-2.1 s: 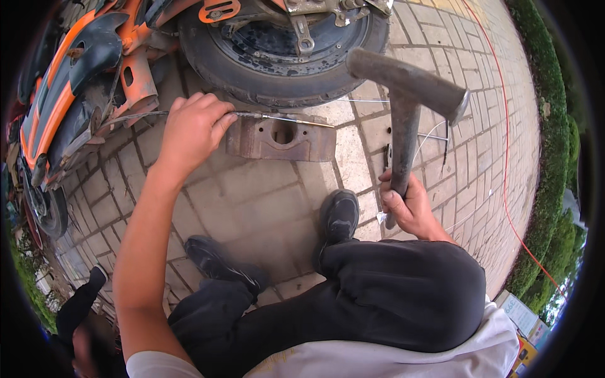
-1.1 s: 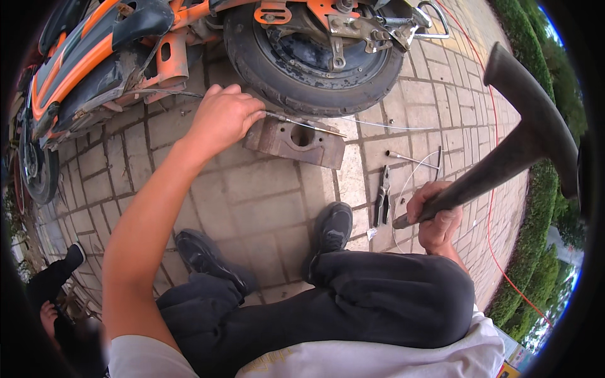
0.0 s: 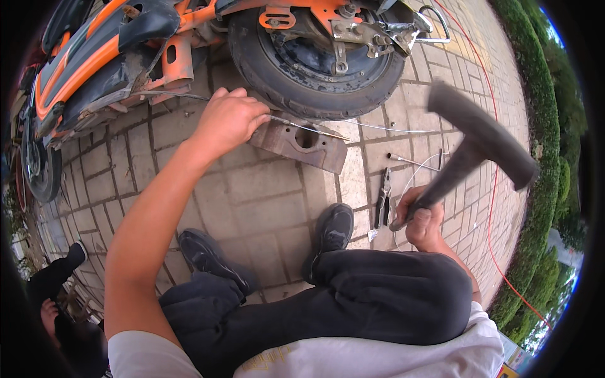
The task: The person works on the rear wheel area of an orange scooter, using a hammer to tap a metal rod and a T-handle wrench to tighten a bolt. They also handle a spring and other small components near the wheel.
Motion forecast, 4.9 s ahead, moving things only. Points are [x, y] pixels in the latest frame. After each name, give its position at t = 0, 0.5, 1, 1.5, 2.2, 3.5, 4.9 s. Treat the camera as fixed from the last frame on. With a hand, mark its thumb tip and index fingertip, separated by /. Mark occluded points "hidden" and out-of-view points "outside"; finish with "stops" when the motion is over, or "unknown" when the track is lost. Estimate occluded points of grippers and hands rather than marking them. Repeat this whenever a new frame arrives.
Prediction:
metal hammer: [465, 161] [361, 161] [363, 166] [422, 179] [417, 188] stops
brake cable with threaded rod end: [282, 120] [285, 120] [285, 118] [288, 114] [207, 83] [247, 44] [256, 39]
left hand: [263, 120]/[260, 117] [263, 120]/[261, 115] [265, 119]/[263, 115] [266, 116]/[262, 106] [175, 115]/[166, 118] [222, 50]/[211, 52] [206, 73]/[182, 37]
right hand: [415, 205]/[411, 197] [378, 201]/[388, 204] [383, 202]/[393, 202] [419, 201]/[420, 210] [307, 101]/[299, 102] [269, 75]/[261, 78] [333, 114]/[320, 119]

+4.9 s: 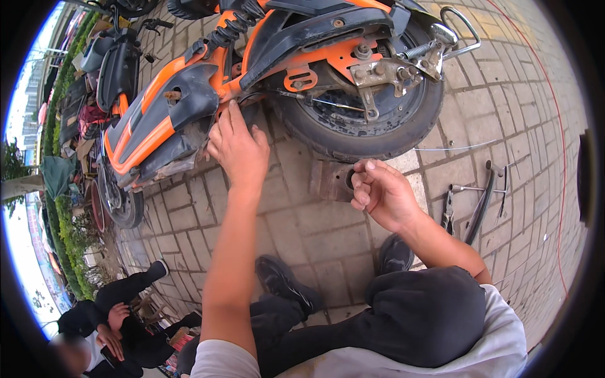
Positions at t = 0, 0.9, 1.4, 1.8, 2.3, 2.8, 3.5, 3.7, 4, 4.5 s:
rusty metal block with holes: [336, 180] [336, 180] [334, 176] [338, 184] [480, 307] [412, 353] [412, 353] hidden hidden hidden
left hand: [257, 131]/[226, 104] [329, 167]/[325, 161] [280, 165]/[283, 154] [294, 160]/[310, 164] [419, 191]/[415, 192] [422, 192]/[421, 192] [418, 170]/[426, 191] [422, 191]/[435, 216] [434, 200]/[444, 218] [425, 179]/[416, 180]
right hand: [370, 162]/[360, 168] [455, 201]/[455, 199] [374, 210]/[386, 161] [373, 212]/[386, 175] [472, 324]/[483, 330] [398, 365]/[387, 369] [380, 346]/[384, 345] [443, 290]/[448, 287] [448, 210]/[454, 198] [481, 210]/[482, 215]

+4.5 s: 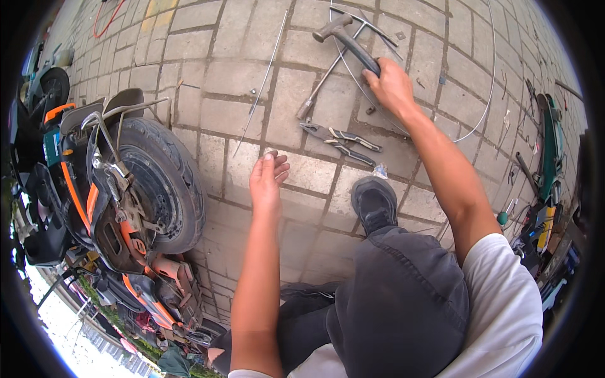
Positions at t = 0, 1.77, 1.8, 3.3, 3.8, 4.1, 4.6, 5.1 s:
metal hammer: [369, 63] [493, 114] stops
long coil spring: hidden hidden hidden [179, 210] [172, 189] [167, 195] [168, 201] [179, 233]
left hand: [266, 155]/[274, 154] [227, 185]/[223, 190] [226, 186]/[223, 191] [179, 226]/[181, 216] [177, 231]/[178, 223] [177, 229]/[178, 221] [177, 227]/[179, 218] [170, 228]/[181, 229]
right hand: [369, 73]/[381, 71] [294, 165]/[296, 154] [289, 170]/[292, 159] [189, 187]/[181, 182] [184, 176]/[178, 169] [181, 177]/[171, 174] [178, 181]/[169, 181] [193, 226]/[198, 214]

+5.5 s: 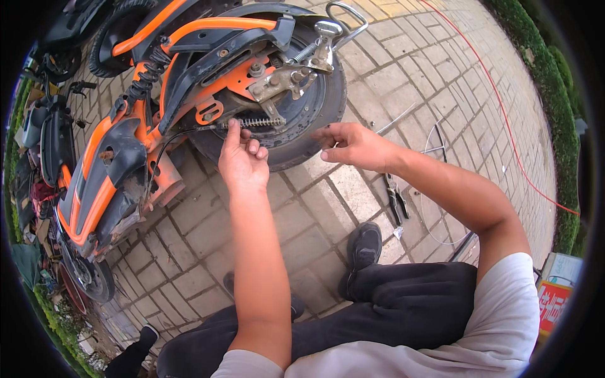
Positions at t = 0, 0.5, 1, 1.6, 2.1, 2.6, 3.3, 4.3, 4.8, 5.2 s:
small silver barrel pin: hidden hidden hidden hidden hidden hidden hidden [414, 194] [401, 184] [387, 170]
left hand: [232, 119]/[238, 126] [220, 146]/[226, 145] [226, 161]/[228, 165] [224, 159]/[226, 163] [224, 163]/[225, 166] [283, 163]/[284, 168] [330, 169]/[351, 173] [353, 164]/[348, 167] [350, 174]/[344, 177] [355, 180]/[352, 182]
right hand: [323, 155]/[314, 137] [368, 137]/[363, 120] [351, 119]/[348, 117] [361, 89]/[357, 85] [381, 114]/[359, 90] [349, 139]/[343, 136] [365, 174]/[365, 161] [403, 207]/[406, 204] [400, 191]/[403, 187] [384, 174]/[390, 174]

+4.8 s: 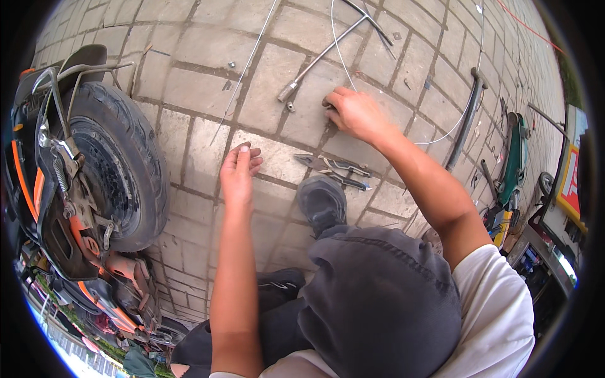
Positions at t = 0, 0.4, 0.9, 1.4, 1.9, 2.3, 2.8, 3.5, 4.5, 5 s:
long coil spring: [107, 236] [107, 236] [107, 236] [112, 238] [112, 234] [113, 232] [119, 244] stops
small silver barrel pin: [327, 104] [298, 97] [184, 166] [116, 205] [115, 206] [116, 210] [117, 210] [117, 215] [115, 219] [114, 225]
left hand: [244, 147]/[249, 144] [251, 154]/[257, 149] [133, 233]/[142, 224] [113, 220]/[122, 216] [119, 216]/[125, 212] [116, 214]/[122, 211] [122, 228]/[125, 224] [119, 223]/[121, 219] [117, 225]/[119, 220] [119, 229]/[120, 224]
right hand: [330, 113]/[333, 104] [296, 106]/[306, 98] [192, 169]/[189, 158] [119, 211]/[118, 195] [121, 206]/[114, 199] [123, 207]/[114, 201] [122, 205]/[115, 199] [123, 206]/[117, 202] [123, 205]/[114, 203] [121, 210]/[114, 207]

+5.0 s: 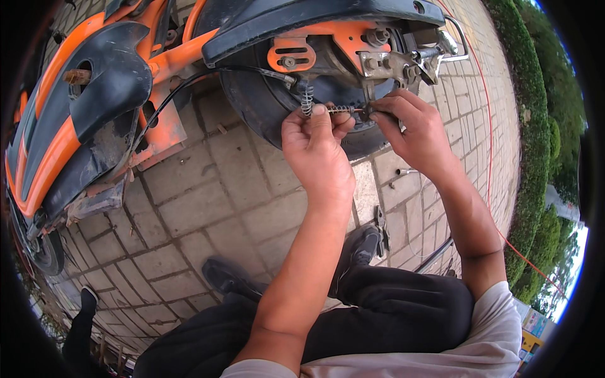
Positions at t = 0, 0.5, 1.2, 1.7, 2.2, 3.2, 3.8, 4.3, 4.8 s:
brake cable with threaded rod end: [278, 76] [280, 76] [277, 76] [272, 75] [255, 79] [262, 76] [258, 78] [261, 77] [287, 78]
long coil spring: [310, 109] [313, 109] [321, 104] [319, 100] [289, 101] [309, 100] [305, 97] [311, 97] [320, 97]
small silver adjuster nut: hidden hidden hidden hidden [389, 126] [403, 137] [390, 143] [387, 148] [396, 147]
left hand: [320, 105]/[320, 104] [323, 105]/[320, 106] [336, 100]/[332, 101] [335, 99]/[328, 104] [293, 103]/[295, 102] [292, 82]/[294, 88] [284, 84]/[294, 86] [294, 79]/[295, 85] [333, 96]/[329, 104]
right hand: [378, 116]/[379, 107] [382, 117]/[380, 106] [380, 116]/[379, 109] [401, 115]/[402, 103] [400, 138]/[401, 138] [398, 139]/[395, 130] [388, 145]/[383, 138] [386, 153]/[382, 145] [397, 150]/[387, 142]

